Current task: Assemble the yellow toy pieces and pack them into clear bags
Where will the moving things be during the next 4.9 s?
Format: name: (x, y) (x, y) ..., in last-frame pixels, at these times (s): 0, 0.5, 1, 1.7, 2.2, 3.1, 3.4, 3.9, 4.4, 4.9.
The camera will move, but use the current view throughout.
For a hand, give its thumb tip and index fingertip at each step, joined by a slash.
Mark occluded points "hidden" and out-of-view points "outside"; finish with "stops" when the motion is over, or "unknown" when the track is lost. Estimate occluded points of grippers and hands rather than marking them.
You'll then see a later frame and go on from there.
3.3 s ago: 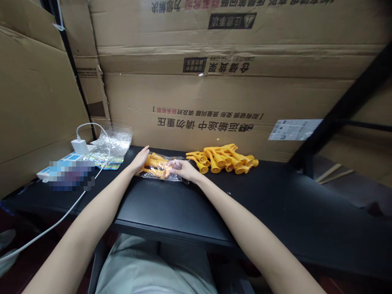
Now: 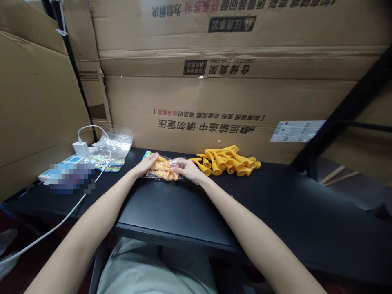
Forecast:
clear plastic bag with colorful header: (162, 168) (162, 168) (162, 168) (160, 167) (164, 167) (166, 177) (167, 180) (167, 183) (165, 184) (165, 187)
left hand: (159, 156)/(159, 153) (155, 150)/(162, 155) (151, 149)/(155, 150) (151, 157)/(154, 152) (152, 154)/(153, 154) (154, 160)/(149, 153) (157, 159)/(153, 156) (154, 162)/(153, 160) (151, 160)/(155, 164) (158, 156)/(161, 163)
right hand: (171, 169)/(170, 166) (177, 169)/(179, 166) (175, 168)/(177, 165) (176, 157)/(177, 165) (186, 160)/(188, 162) (180, 159)/(183, 159) (180, 161)/(183, 161) (184, 165)/(185, 162) (182, 163)/(187, 170) (179, 168)/(180, 171)

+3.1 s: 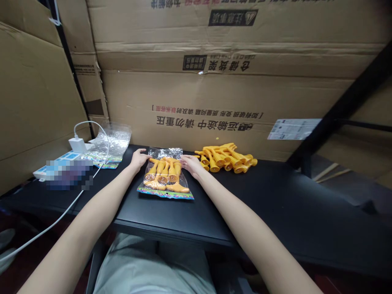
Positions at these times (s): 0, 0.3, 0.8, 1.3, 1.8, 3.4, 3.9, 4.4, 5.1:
clear plastic bag with colorful header: (165, 174) (165, 177) (165, 180) (164, 181) (163, 183) hidden (282, 169) stops
left hand: (152, 157)/(148, 150) (155, 156)/(151, 154) (153, 159)/(151, 157) (149, 157)/(154, 161) (156, 153)/(159, 160) (148, 153)/(153, 148) (148, 154)/(153, 148) (148, 153)/(152, 148) (134, 158)/(130, 154)
right hand: (179, 156)/(181, 156) (178, 158)/(181, 159) (182, 162)/(183, 159) (180, 160)/(185, 167) (177, 165)/(178, 168) unknown

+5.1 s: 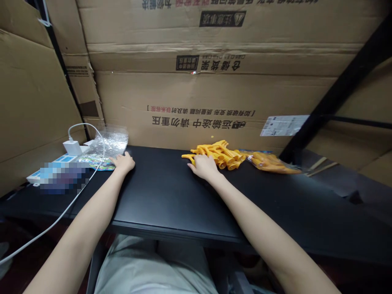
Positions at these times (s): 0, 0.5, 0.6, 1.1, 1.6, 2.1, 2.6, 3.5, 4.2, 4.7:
clear plastic bag with colorful header: (107, 148) (107, 147) (107, 147) (119, 140) (157, 154) (153, 157) (153, 158) (147, 157) (155, 160) (164, 162)
yellow toy foot: (189, 158) (188, 157) (188, 157) (188, 157) (189, 157) (187, 154) (177, 159) (175, 165) (171, 167) (163, 164)
left hand: (130, 159)/(126, 155) (119, 157)/(121, 149) (119, 157)/(121, 147) (134, 149)/(139, 135) (152, 166)/(161, 149) (153, 163)/(153, 156) (148, 165)/(148, 158) (160, 167)/(157, 168) (160, 160)/(157, 162) (139, 153)/(141, 155)
right hand: (190, 162)/(194, 160) (192, 164)/(193, 160) (192, 164)/(193, 160) (192, 164)/(193, 160) (192, 164)/(193, 160) (193, 156)/(194, 154) (181, 161)/(180, 157) (183, 170)/(184, 167) (173, 172)/(174, 168) (172, 170)/(174, 166)

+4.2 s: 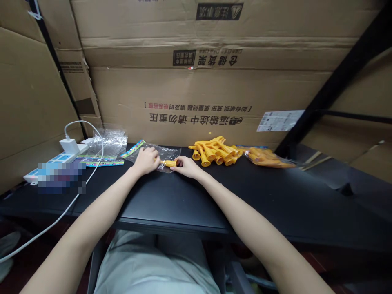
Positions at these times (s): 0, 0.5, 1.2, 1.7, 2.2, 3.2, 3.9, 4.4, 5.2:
clear plastic bag with colorful header: (153, 157) (162, 158) (166, 162) (164, 160) (157, 158) (153, 158) (161, 166) (163, 167) (155, 159)
yellow toy foot: (169, 163) (161, 160) (156, 162) (155, 164) (150, 163) (146, 162) (153, 170) (156, 171) (149, 166)
yellow toy foot: hidden hidden hidden (197, 147) (196, 147) (183, 152) (164, 161) (164, 159) (153, 154)
yellow toy foot: hidden hidden hidden hidden hidden (200, 163) (200, 163) (200, 163) (189, 154)
left hand: (158, 157)/(155, 159) (138, 150)/(140, 152) (141, 151)/(144, 149) (147, 157)/(151, 160) (146, 154)/(145, 150) (143, 154)/(143, 149) (156, 160)/(156, 154) (159, 161)/(160, 155) (148, 155)/(146, 150)
right hand: (171, 168)/(173, 164) (170, 167)/(172, 163) (164, 169)/(165, 164) (171, 164)/(165, 162) (190, 156)/(192, 154) (192, 153)/(191, 148) (169, 167)/(168, 161) (167, 164)/(168, 157) (192, 160)/(191, 157)

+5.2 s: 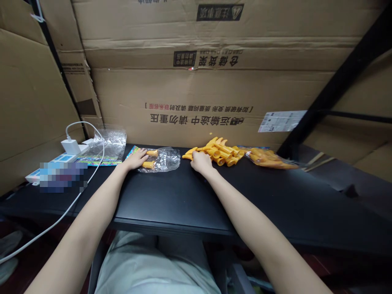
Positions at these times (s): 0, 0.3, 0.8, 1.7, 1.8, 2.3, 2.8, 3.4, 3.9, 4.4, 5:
yellow toy foot: (189, 155) (192, 153) (177, 160) (173, 159) (173, 158) (174, 157) (171, 159) (162, 160) (160, 160) stops
left hand: (148, 156)/(147, 151) (148, 156)/(147, 151) (148, 156)/(148, 151) (151, 157)/(151, 158) (152, 158)/(152, 158) (155, 160)/(155, 159) (155, 159)/(152, 152) (155, 157)/(151, 149) (150, 154)/(150, 147) (150, 159)/(153, 159) (150, 160)/(153, 161)
right hand: (193, 161)/(191, 157) (189, 151)/(194, 141) (183, 157)/(184, 150) (180, 163)/(180, 163) (181, 163)/(180, 163) (183, 161)/(183, 161) (180, 160)/(180, 160) (171, 160)/(175, 157) (170, 161)/(172, 157) (163, 165)/(162, 165) (162, 165)/(161, 164)

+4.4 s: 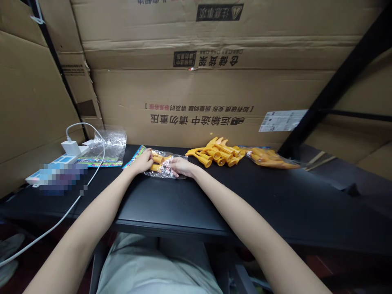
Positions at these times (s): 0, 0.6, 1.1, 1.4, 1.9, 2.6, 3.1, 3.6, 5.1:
yellow toy foot: (201, 158) (201, 158) (201, 158) (201, 158) (201, 158) (185, 147) (180, 156) (186, 152) (165, 160)
left hand: (150, 160)/(153, 160) (151, 161)/(154, 161) (152, 160)/(154, 162) (152, 161)/(153, 162) (147, 158)/(148, 159) (147, 157)/(148, 158) (150, 158)/(151, 159) (150, 158)/(151, 158) (147, 148)/(150, 150)
right hand: (164, 166)/(163, 166) (163, 166)/(162, 165) (161, 169)/(157, 169) (162, 169)/(156, 166) (185, 153)/(181, 152) (185, 149)/(187, 139) (185, 146)/(182, 145) (192, 140)/(194, 145) (171, 162)/(173, 160)

